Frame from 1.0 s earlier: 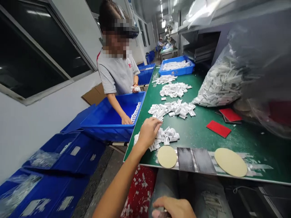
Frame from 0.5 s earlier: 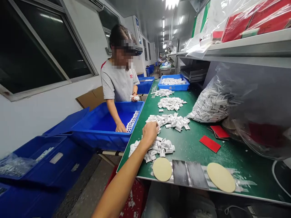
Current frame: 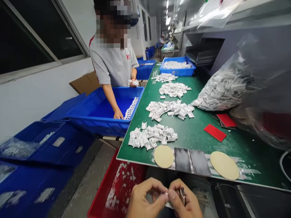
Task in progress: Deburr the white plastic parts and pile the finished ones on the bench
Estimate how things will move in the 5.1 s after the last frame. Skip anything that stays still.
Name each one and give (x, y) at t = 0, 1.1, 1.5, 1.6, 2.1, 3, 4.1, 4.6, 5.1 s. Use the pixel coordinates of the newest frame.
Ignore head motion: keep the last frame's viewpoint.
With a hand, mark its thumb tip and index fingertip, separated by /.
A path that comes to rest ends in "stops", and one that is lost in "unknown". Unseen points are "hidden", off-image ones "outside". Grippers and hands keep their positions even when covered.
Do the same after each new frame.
white plastic part: (167, 200) (143, 206) (154, 198) (155, 196) (154, 196) (161, 198) (165, 210) (163, 201) (165, 199)
metal deburring tool: (182, 196) (154, 217) (172, 203) (174, 200) (172, 210) (173, 206) (180, 211) (172, 202) (174, 204)
left hand: (167, 190)/(167, 190) (136, 201)/(141, 204) (119, 189)/(119, 180) (134, 193)/(137, 182) (155, 190)/(157, 182) (164, 193)/(163, 186) (164, 199)/(166, 196) (161, 184)/(162, 191) (162, 181)/(165, 191)
right hand: (169, 187)/(168, 198) (148, 211)/(143, 210) (155, 199)/(156, 201) (155, 196)/(157, 201) outside/(170, 207) (164, 211)/(181, 211) (166, 207)/outside outside/(177, 208) (166, 210)/(180, 210)

